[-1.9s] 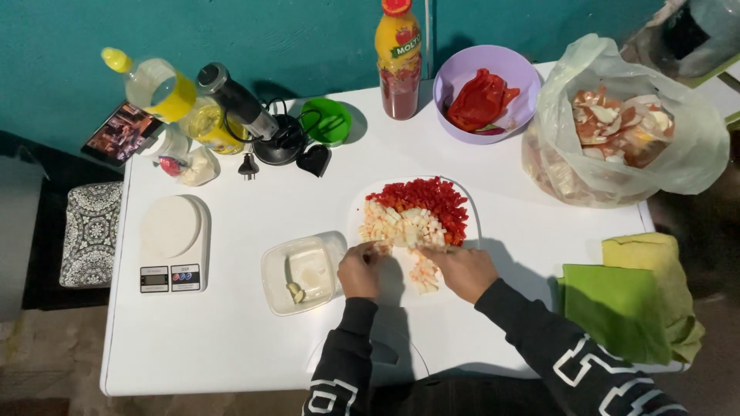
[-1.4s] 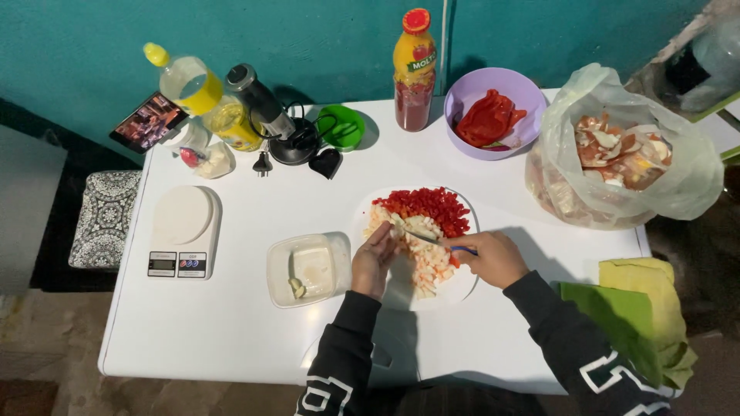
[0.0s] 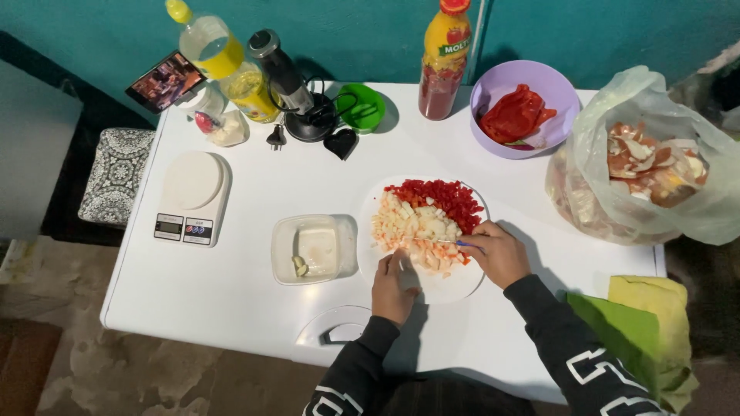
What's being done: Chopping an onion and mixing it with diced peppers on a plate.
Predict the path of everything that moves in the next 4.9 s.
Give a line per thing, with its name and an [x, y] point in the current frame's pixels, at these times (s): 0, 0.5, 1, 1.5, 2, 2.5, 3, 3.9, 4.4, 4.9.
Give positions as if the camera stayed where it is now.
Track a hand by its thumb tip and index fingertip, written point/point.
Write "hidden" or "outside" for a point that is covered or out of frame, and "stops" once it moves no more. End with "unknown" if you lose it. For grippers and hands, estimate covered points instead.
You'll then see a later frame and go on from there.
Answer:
blue-handled knife: [449, 242] [461, 226] [466, 229] [461, 238] [466, 251] [441, 280] [416, 233] [423, 265] [451, 269] [463, 251]
pile of chopped onion: [416, 231] [419, 230] [419, 237] [417, 240] [413, 232] [413, 232] [408, 217] [412, 221] stops
peeled garlic clove: [302, 269] [302, 269] [302, 269] [302, 269] [304, 266] [306, 262] [308, 259] [384, 269] [392, 269] [389, 275]
left hand: [418, 292]/[397, 249] [413, 294]/[400, 254] [401, 305]/[395, 274] [266, 261]/[270, 250] [305, 249]/[302, 252] [305, 252]/[304, 250] [317, 260]/[312, 254] [384, 272]/[381, 262] [393, 274]/[389, 265] [389, 278]/[385, 271]
right hand: [466, 249]/[462, 238] [470, 236]/[471, 225] [472, 238]/[475, 228] [473, 251]/[475, 237] [475, 262]/[478, 250] [448, 290]/[449, 280] [417, 241]/[412, 231] [432, 280]/[428, 266] [462, 282]/[459, 271] [474, 262]/[472, 251]

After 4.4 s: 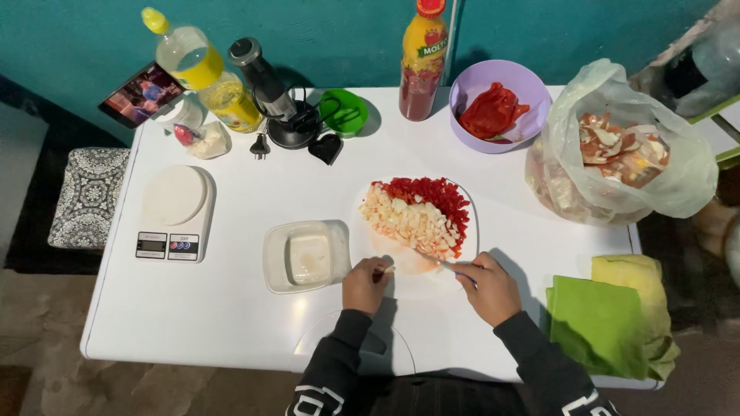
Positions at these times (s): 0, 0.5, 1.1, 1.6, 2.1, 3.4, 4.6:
blue-handled knife: [446, 265] [457, 246] [458, 252] [440, 288] [442, 293] [422, 282] [420, 282]
left hand: [389, 274]/[385, 266] [386, 279]/[382, 272] [371, 274]/[377, 264] [378, 273]/[382, 261] [381, 277]/[385, 266] [389, 266]/[392, 266] [391, 265]/[392, 266]
right hand: [458, 276]/[454, 266] [468, 256]/[465, 246] [470, 266]/[467, 249] [454, 300]/[445, 281] [456, 308]/[444, 284] [446, 304]/[419, 276] [443, 305]/[418, 277]

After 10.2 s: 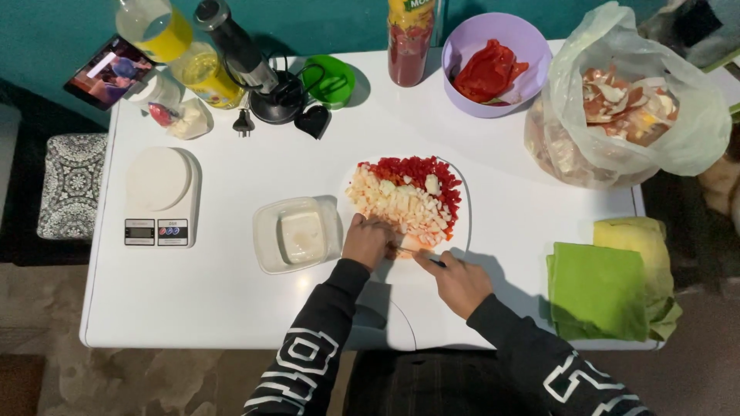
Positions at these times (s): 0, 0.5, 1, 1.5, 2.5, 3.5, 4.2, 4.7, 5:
blue-handled knife: [423, 257] [424, 254] [422, 258] [416, 258] [437, 272] [417, 262] [413, 258] stops
right hand: [445, 274]/[418, 252] [445, 274]/[419, 251] [440, 278]/[418, 255] [441, 282]/[418, 254] [454, 297]/[439, 270] [435, 298]/[421, 261] [430, 286]/[414, 255] stops

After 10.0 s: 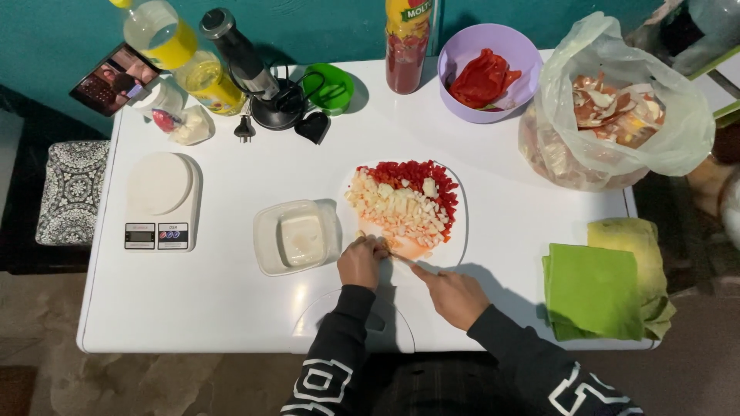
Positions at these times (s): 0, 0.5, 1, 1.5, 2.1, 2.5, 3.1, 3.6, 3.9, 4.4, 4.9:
blue-handled knife: [413, 265] [405, 262] [407, 265] [404, 260] [405, 265] [413, 272] [394, 268] [424, 264] [437, 257] stops
peeled garlic clove: [361, 235] [361, 235] [361, 235] [361, 235] [361, 235] [361, 235] [359, 237] [376, 240] [385, 243] stops
left hand: [384, 250]/[379, 250] [379, 248]/[376, 249] [379, 249]/[375, 249] [383, 249]/[379, 249] [386, 250]/[382, 250] [371, 258]/[382, 239] [350, 244]/[356, 228] [375, 249]/[375, 243] [386, 252]/[383, 247] [391, 249]/[394, 239] [382, 259]/[368, 237]
right hand: [434, 288]/[415, 263] [422, 286]/[407, 257] [424, 290]/[409, 263] [416, 287]/[407, 258] [430, 301]/[413, 267] [429, 299]/[416, 271] [411, 291]/[399, 267] [438, 287]/[429, 259] [457, 286]/[444, 259] [445, 277]/[446, 245] [448, 277]/[448, 263]

